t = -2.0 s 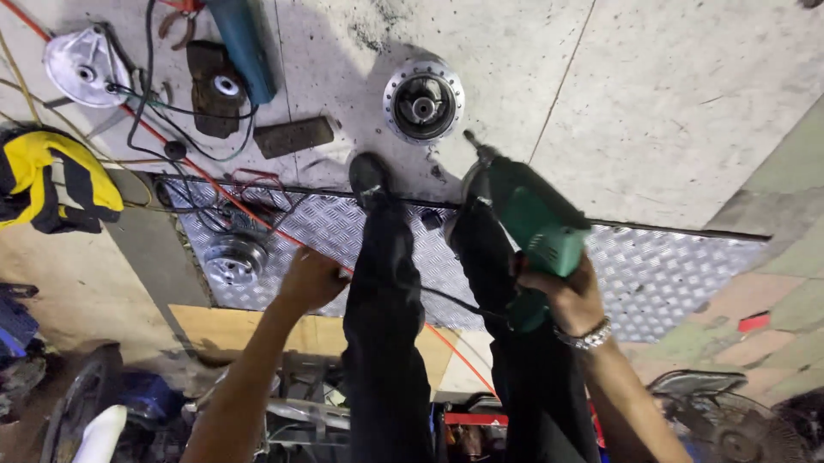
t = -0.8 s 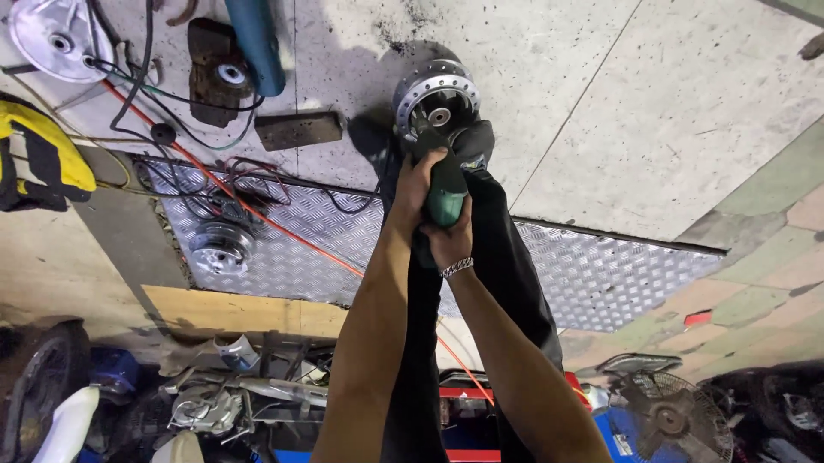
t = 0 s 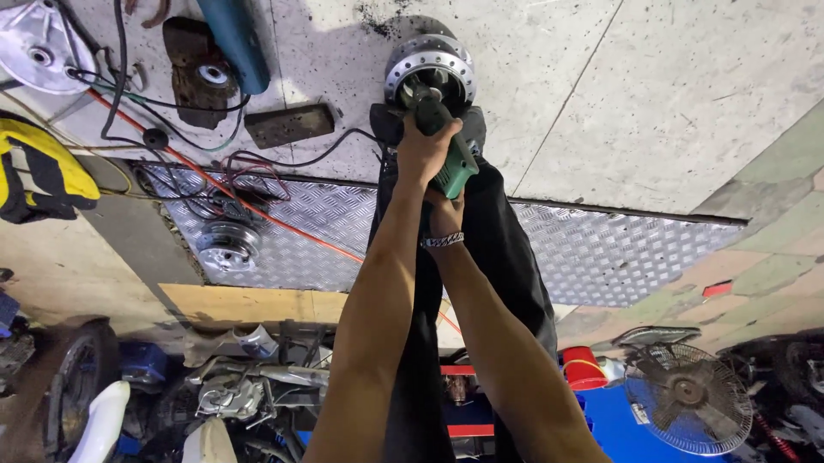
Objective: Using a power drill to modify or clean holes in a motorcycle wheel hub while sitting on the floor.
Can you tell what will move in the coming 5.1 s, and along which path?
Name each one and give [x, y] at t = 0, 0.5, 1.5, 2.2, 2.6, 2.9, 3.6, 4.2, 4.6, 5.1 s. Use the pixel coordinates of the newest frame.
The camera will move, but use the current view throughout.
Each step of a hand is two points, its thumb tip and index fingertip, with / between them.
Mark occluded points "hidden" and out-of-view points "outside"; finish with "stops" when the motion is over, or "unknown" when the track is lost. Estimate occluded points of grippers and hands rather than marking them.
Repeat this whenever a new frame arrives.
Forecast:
green corded power drill: [443, 144] [437, 146] [422, 140] [428, 133] [423, 147] [428, 143] stops
left hand: [463, 121]/[413, 111] [457, 120]/[414, 114] [421, 113]/[431, 122] [426, 97]/[437, 109] [420, 119]/[433, 129] [423, 121]/[429, 121] [416, 124]/[419, 124] [415, 114]/[418, 109] [413, 123]/[429, 115] [417, 112]/[419, 114]
right hand: [414, 199]/[442, 170] [417, 188]/[449, 160] [393, 176]/[443, 139] [399, 177]/[452, 138] [397, 190]/[445, 146] [408, 184]/[451, 141] [407, 182]/[442, 143] stops

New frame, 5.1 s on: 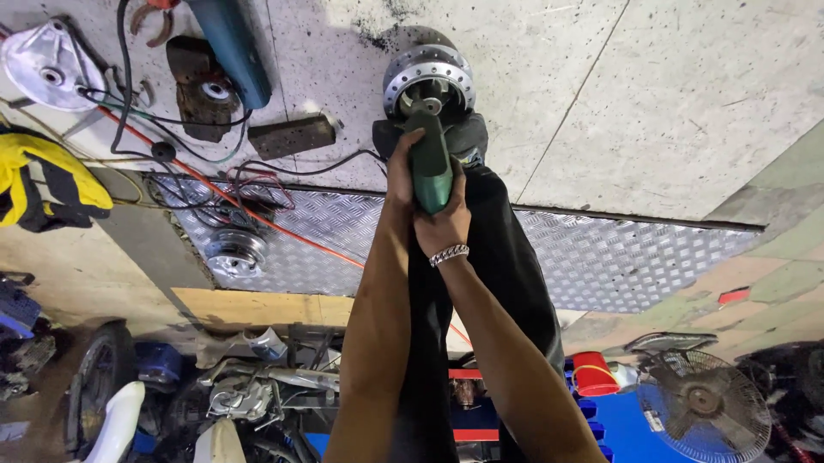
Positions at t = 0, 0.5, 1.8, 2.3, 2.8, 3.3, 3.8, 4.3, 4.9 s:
green corded power drill: [429, 159] [441, 163] [423, 162] [426, 141] [415, 140] [418, 145] [471, 161] [489, 156] [494, 154]
silver wheel hub with spoke holes: [429, 87] [429, 87] [429, 87] [429, 87] [429, 87] [429, 87] [429, 87] [424, 110] [427, 116]
left hand: [422, 131]/[423, 131] [434, 132]/[433, 126] [412, 131]/[412, 128] [420, 116]/[426, 114] [405, 116]/[413, 115] [405, 116]/[414, 108] [393, 112]/[369, 100] [391, 110]/[388, 90] [397, 110]/[394, 98]
right hand: [415, 204]/[449, 162] [421, 203]/[463, 164] [413, 203]/[447, 163] [404, 176]/[448, 140] [400, 180]/[437, 138] [408, 189]/[438, 139] [487, 224]/[500, 154] [491, 199]/[508, 157] [496, 196]/[511, 157]

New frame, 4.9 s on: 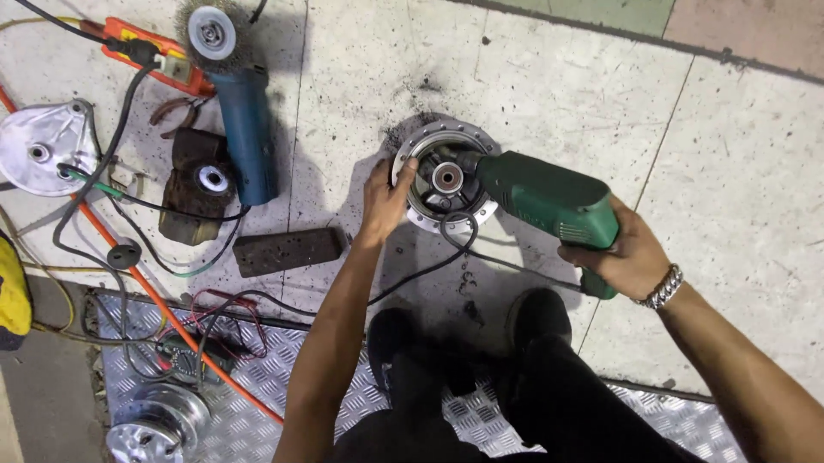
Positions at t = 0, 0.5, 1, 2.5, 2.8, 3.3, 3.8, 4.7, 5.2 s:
green corded power drill: [543, 201] [537, 253] [542, 260] [518, 251] [521, 251] [528, 259] [529, 255] [534, 244] [515, 246]
silver wheel hub with spoke holes: [447, 175] [446, 167] [452, 170] [445, 145] [447, 143] [444, 142] [431, 162] [437, 144] [433, 133]
left hand: [412, 162]/[406, 163] [434, 166]/[412, 125] [446, 167]/[429, 123] [440, 156]/[409, 133] [442, 156]/[409, 132] [440, 156]/[406, 135] [423, 193]/[388, 177] [447, 146]/[421, 108] [438, 130]/[413, 94]
right hand: [556, 258]/[567, 203] [552, 304]/[563, 236] [552, 308]/[567, 250] [528, 309]/[544, 245] [528, 308]/[546, 250] [534, 311]/[551, 268] [542, 308]/[557, 252] [546, 292]/[564, 239] [529, 297]/[542, 240]

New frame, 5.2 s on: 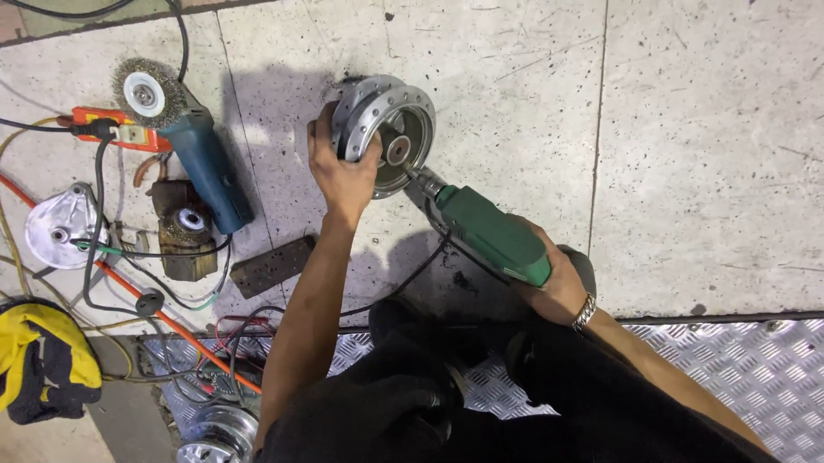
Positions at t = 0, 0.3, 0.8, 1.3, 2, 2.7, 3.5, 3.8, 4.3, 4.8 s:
green corded power drill: [489, 231] [481, 231] [496, 227] [474, 236] [486, 240] [474, 232] [483, 235] [476, 241] stops
silver wheel hub with spoke holes: [384, 135] [387, 138] [388, 140] [395, 139] [384, 141] [380, 145] [376, 150] [375, 149] [379, 151] [372, 158]
left hand: [379, 134]/[342, 106] [386, 138]/[347, 107] [385, 146]/[344, 120] [399, 151]/[357, 121] [379, 147]/[340, 123] [368, 142]/[330, 129] [393, 98]/[369, 131] [387, 96]/[362, 131] [392, 96]/[345, 107] [386, 115]/[350, 112]
right hand: [513, 283]/[517, 220] [503, 275]/[506, 211] [511, 285]/[524, 233] [498, 285]/[498, 218] [506, 292]/[509, 243] [491, 283]/[493, 221] [521, 293]/[514, 217] [509, 293]/[500, 223] [498, 293]/[489, 222] [494, 286]/[490, 223]

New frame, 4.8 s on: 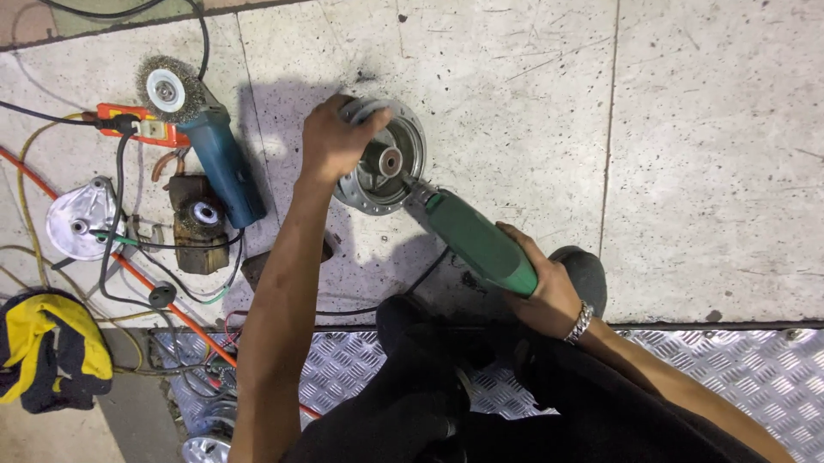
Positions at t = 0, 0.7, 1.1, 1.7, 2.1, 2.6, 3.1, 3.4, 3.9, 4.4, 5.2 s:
green corded power drill: [476, 239] [479, 248] [471, 246] [485, 247] [488, 252] [490, 235] [484, 247] [479, 247] [487, 232] [510, 219] [575, 199]
silver wheel hub with spoke holes: [379, 156] [390, 157] [384, 156] [392, 165] [398, 160] [396, 143] [396, 143] [396, 141] [391, 145] [426, 123] [490, 111]
left hand: [394, 113]/[358, 109] [381, 166]/[343, 143] [364, 170]/[333, 150] [377, 180]/[345, 154] [398, 162]/[352, 134] [396, 143]/[364, 107] [396, 147]/[357, 118] [400, 148]/[362, 114] [385, 147]/[347, 120] [415, 131]/[384, 102] [480, 111]/[453, 86]
right hand: [500, 287]/[497, 224] [500, 296]/[498, 229] [489, 301]/[493, 229] [506, 298]/[505, 224] [519, 300]/[508, 229] [516, 285]/[510, 213] [507, 298]/[505, 227] [501, 298]/[499, 225] [504, 279]/[507, 212] [540, 287]/[534, 212] [578, 257]/[581, 197]

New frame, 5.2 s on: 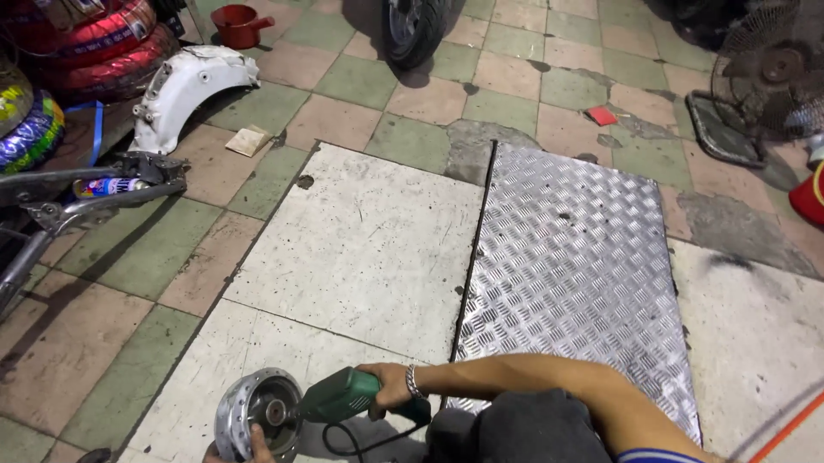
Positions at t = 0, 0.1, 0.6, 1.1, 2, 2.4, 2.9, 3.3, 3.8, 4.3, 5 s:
green corded power drill: [340, 395] [338, 391] [346, 408] [340, 408] [339, 420] [342, 423] [347, 435] [366, 420] [365, 440] stops
silver wheel hub with spoke holes: [259, 415] [258, 412] [260, 419] [255, 412] [254, 420] [256, 425] [266, 437] [273, 411] [272, 408] [276, 405] [270, 412]
left hand: [252, 424]/[219, 437] [252, 424]/[219, 436] [258, 409]/[219, 437] [244, 405]/[216, 415] [249, 407]/[211, 421] [251, 413]/[209, 434] [272, 407]/[229, 434] [275, 389]/[232, 403] [271, 397]/[235, 405] [282, 393]/[241, 402] [272, 398]/[233, 409]
right hand: [380, 416]/[349, 386] [371, 417]/[347, 381] [381, 439]/[357, 402] [385, 425]/[349, 397] [388, 437]/[351, 408] [390, 438]/[352, 409] [386, 453]/[355, 415] [410, 453]/[375, 401] outside/[371, 419] [415, 462]/[367, 416] [409, 452]/[361, 407]

